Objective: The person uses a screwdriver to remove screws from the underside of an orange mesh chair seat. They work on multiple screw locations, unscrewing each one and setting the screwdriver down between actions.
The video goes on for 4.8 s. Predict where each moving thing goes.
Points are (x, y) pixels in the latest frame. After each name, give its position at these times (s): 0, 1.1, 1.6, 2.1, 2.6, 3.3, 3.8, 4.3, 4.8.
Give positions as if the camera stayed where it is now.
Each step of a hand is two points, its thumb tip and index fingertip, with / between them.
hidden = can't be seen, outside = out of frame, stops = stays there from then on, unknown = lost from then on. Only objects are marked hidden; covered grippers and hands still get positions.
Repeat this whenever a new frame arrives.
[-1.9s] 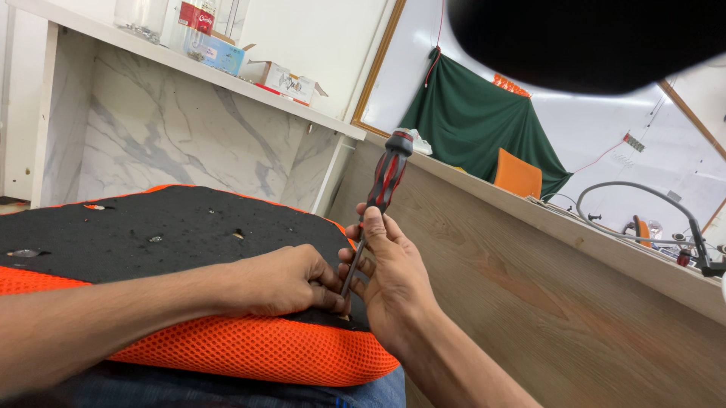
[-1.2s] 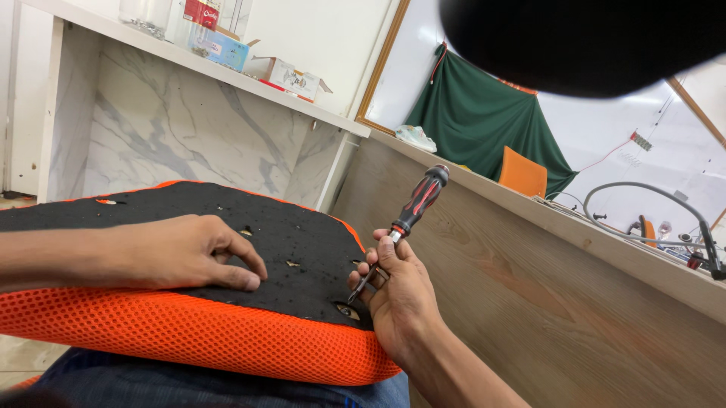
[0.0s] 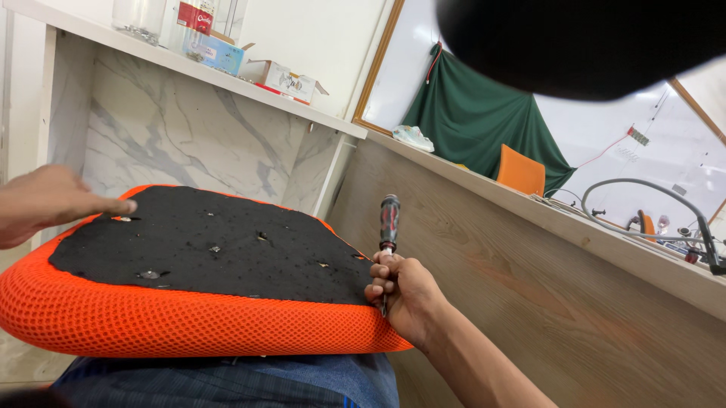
red and black screwdriver: (388, 245) (398, 241) (401, 262) (388, 252) (378, 245) (380, 214) (398, 222) (381, 217) (381, 216)
orange mesh chair seat: (204, 261) (208, 263) (213, 262) (185, 259) (197, 276) (188, 260) (173, 260) (174, 249) (178, 249)
left hand: (134, 213)/(97, 213) (130, 231)/(75, 273) (104, 214)/(46, 236) (86, 242)/(76, 288) (198, 232)/(164, 269) (329, 364)/(319, 327) (359, 367)/(348, 311) (315, 238)/(327, 261) (326, 233)/(323, 261)
right hand: (384, 259)/(380, 257) (398, 256)/(391, 265) (384, 282)/(392, 299) (367, 278)/(372, 277) (368, 254)/(372, 285) (379, 223)/(363, 238) (390, 229)/(380, 236) (375, 225)/(363, 233) (375, 225)/(363, 236)

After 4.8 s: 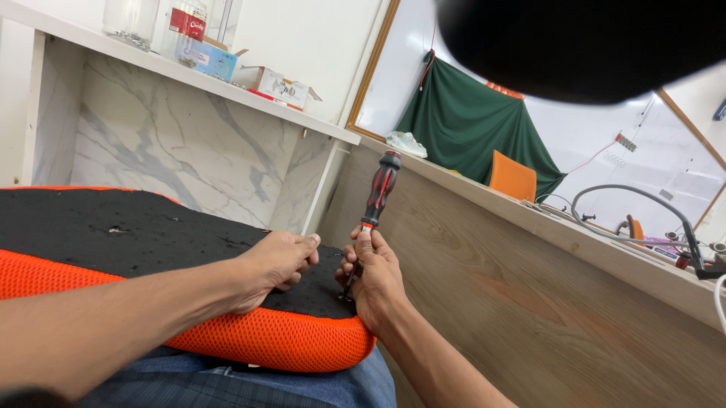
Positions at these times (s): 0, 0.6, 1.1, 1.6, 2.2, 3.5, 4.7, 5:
red and black screwdriver: (371, 219) (377, 208) (358, 208) (362, 218) (351, 214) (377, 220) stops
left hand: (317, 236)/(314, 263) (350, 293)/(341, 289) (335, 287)/(331, 276) (342, 288)/(333, 277) (341, 288)/(336, 272) (353, 297)/(339, 291) (352, 301)/(349, 290) (349, 302)/(334, 291)
right hand: (365, 228)/(354, 238) (369, 216)/(356, 225) (365, 209)/(345, 218) (343, 227)/(346, 223) (346, 233)/(336, 242) (352, 251)/(358, 251) stops

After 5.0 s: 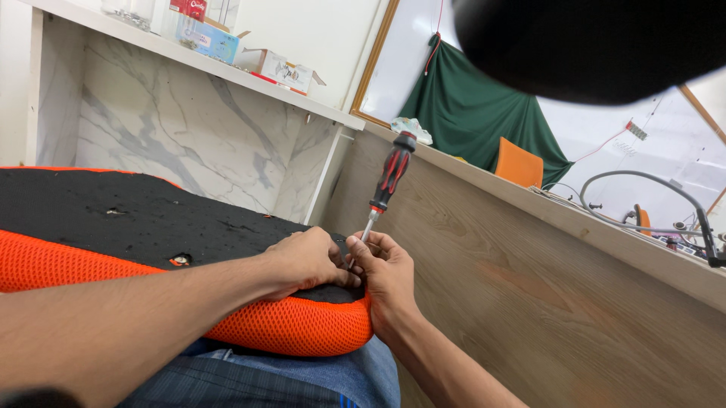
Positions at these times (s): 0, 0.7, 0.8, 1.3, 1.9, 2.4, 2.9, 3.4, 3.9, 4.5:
left hand: (351, 289)/(336, 278) (357, 275)/(357, 273) (348, 279)/(343, 272) (347, 279)/(345, 273) (354, 279)/(338, 274) (355, 281)/(346, 276) (354, 278)/(352, 272) (356, 280)/(349, 274) (355, 286)/(350, 273) (355, 287)/(346, 277)

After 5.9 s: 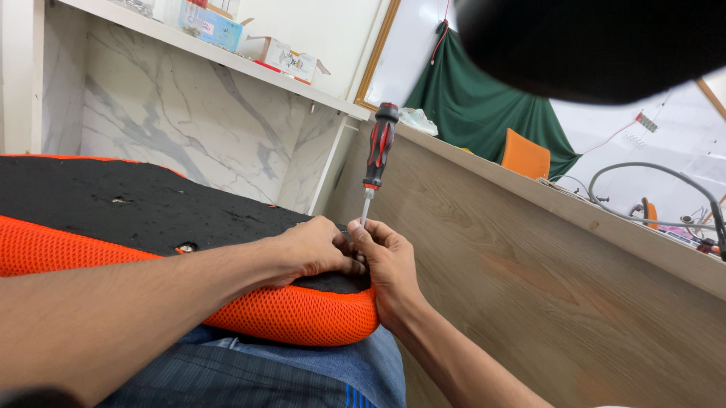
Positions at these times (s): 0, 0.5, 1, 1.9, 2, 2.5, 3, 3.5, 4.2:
red and black screwdriver: (372, 182) (387, 188) (374, 183) (370, 188) (366, 187) (339, 195) (350, 175) (326, 199) (344, 202)
orange mesh chair seat: (171, 229) (171, 230) (171, 230) (168, 228) (167, 228) (171, 225) (187, 237) (194, 242) (191, 241)
left hand: (359, 276)/(351, 265) (359, 278)/(354, 266) (358, 279)/(348, 269) (357, 255)/(339, 262) (345, 239)/(329, 249) (276, 229)/(255, 243) (319, 234)/(299, 247) (156, 186)/(166, 182) (82, 179)/(30, 167)
right hand: (354, 225)/(350, 229) (365, 228)/(355, 225) (360, 227)/(356, 228) (367, 226)/(357, 229) (365, 227)/(354, 228) (361, 234)/(348, 235) (352, 203)/(354, 211) (324, 214)/(332, 220) (319, 223)/(337, 227)

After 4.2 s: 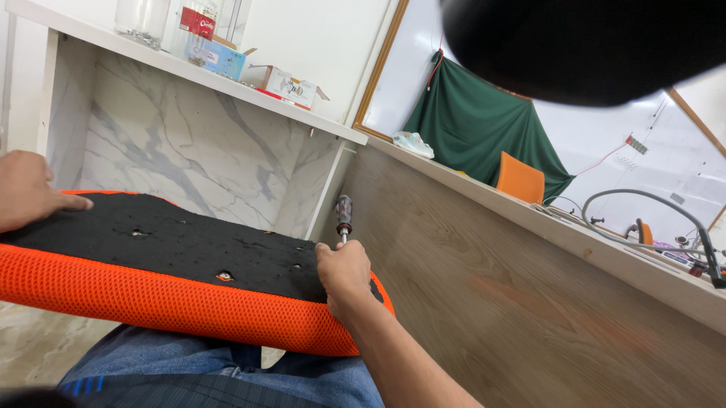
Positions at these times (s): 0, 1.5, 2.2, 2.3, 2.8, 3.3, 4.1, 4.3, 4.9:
red and black screwdriver: (344, 227) (346, 209) (325, 213) (318, 212) (320, 212) (316, 210) (314, 212) (314, 210) (307, 207)
orange mesh chair seat: (193, 265) (193, 268) (201, 283) (206, 283) stops
left hand: (93, 203)/(44, 192) (74, 200)/(68, 224) (277, 230)/(276, 250) (274, 231)/(274, 255) (282, 234)/(275, 262) (276, 241)/(285, 266) (302, 298)/(292, 297) (301, 301)/(285, 297) (300, 306)/(283, 301)
right hand: (319, 248)/(337, 252) (348, 226)/(335, 227) (305, 249)/(310, 230) (300, 250)/(303, 232) (302, 244)/(302, 235) (319, 222)/(308, 225) (315, 223)/(294, 238) (292, 241)/(295, 228) (297, 244)/(293, 237)

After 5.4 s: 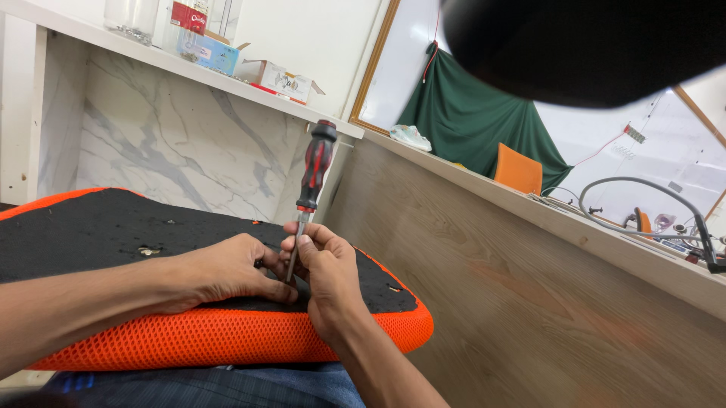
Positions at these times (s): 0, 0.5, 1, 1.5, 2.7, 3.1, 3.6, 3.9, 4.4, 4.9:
left hand: (297, 300)/(290, 293) (299, 300)/(296, 296) (296, 300)/(292, 296) (298, 299)/(291, 295) (300, 286)/(288, 289) (299, 285)/(290, 284) (300, 283)/(294, 282) (300, 286)/(291, 286) (302, 289)/(295, 285) (301, 283)/(295, 284)

